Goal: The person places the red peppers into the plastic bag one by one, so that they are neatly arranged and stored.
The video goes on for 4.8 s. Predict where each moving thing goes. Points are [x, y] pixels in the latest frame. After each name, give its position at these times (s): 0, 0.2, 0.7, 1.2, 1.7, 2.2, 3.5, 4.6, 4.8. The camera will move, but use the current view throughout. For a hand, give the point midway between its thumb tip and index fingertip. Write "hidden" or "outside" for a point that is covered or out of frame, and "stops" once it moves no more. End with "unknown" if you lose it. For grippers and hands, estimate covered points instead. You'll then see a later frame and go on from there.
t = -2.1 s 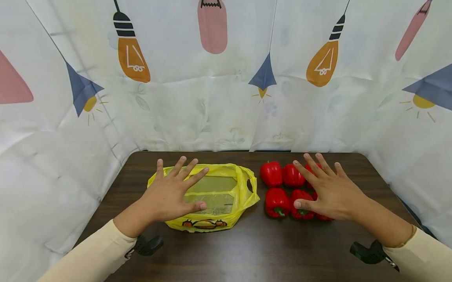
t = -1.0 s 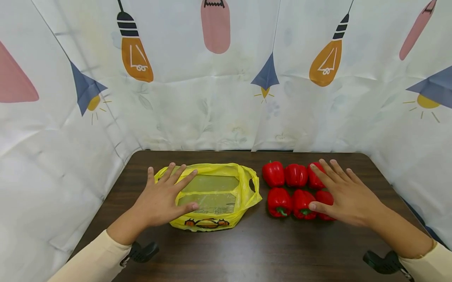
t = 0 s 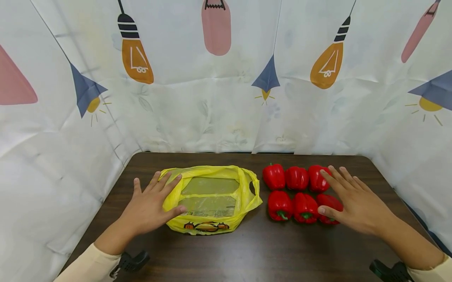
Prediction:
left hand: [174, 192] [173, 193] [164, 194] [155, 193] [145, 196] [143, 201] [149, 207] stops
right hand: [317, 190] [318, 191] [322, 193] [324, 194] [325, 198] [327, 201] [324, 209] [328, 209] [328, 209]

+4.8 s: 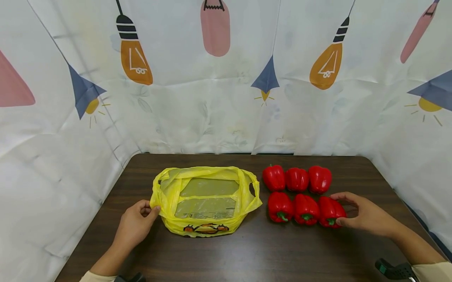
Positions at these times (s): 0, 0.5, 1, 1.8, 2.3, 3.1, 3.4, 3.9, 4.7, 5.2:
red bell pepper: [331, 211] [331, 212] [333, 208] [323, 192] [307, 191] [282, 190] [272, 191] [257, 194] [237, 198] [231, 202]
right hand: [329, 210] [328, 210] [332, 207] [322, 191] [305, 190] [279, 190] [269, 191] [253, 194] [232, 198] [224, 203]

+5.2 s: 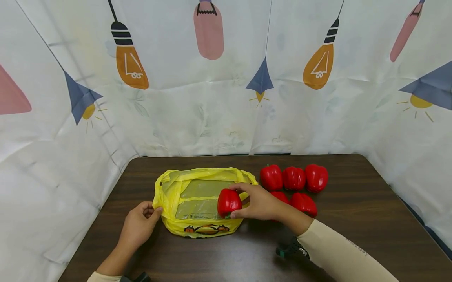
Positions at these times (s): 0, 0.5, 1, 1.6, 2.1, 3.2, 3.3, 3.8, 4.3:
left hand: [150, 211] [151, 211] [152, 211] [152, 211] [152, 210] [147, 204] stops
right hand: [222, 204] [218, 210] [223, 208] [244, 196] [260, 189] [298, 176] [299, 176] [307, 175] [309, 177]

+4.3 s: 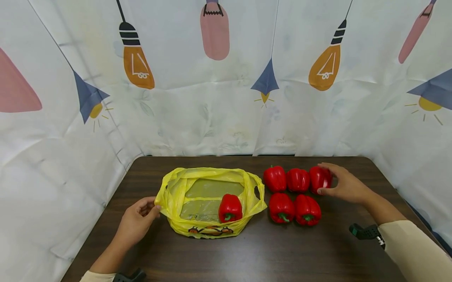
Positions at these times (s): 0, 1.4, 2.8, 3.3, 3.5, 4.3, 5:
red bell pepper: [321, 179] [321, 174] [292, 166] [280, 166] [276, 167] [258, 170] [246, 173]
right hand: [314, 179] [320, 175] [289, 168] [277, 169] [272, 170] [253, 172] [241, 175]

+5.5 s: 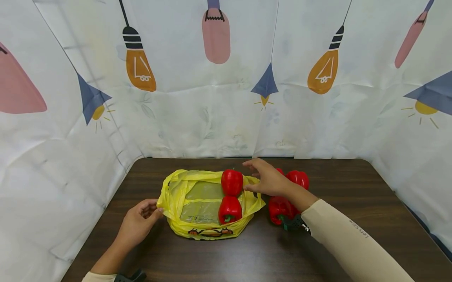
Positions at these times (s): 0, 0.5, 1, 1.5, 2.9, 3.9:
red bell pepper: [296, 212] [296, 212] [296, 212] [296, 212] [296, 212] [305, 211]
right hand: [238, 178] [238, 179] [244, 180] [254, 183] [291, 198] [300, 209]

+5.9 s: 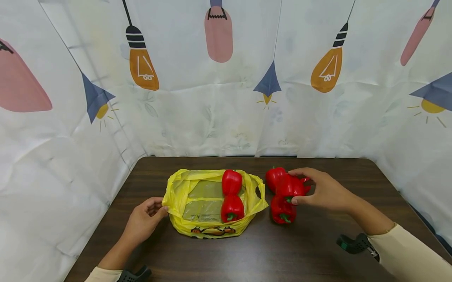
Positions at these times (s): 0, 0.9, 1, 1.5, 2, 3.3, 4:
red bell pepper: [289, 189] [263, 189] [260, 189] [248, 188] [238, 190] [213, 199] [210, 203]
right hand: [285, 189] [258, 189] [255, 189] [242, 188] [230, 190] [205, 199] [199, 203]

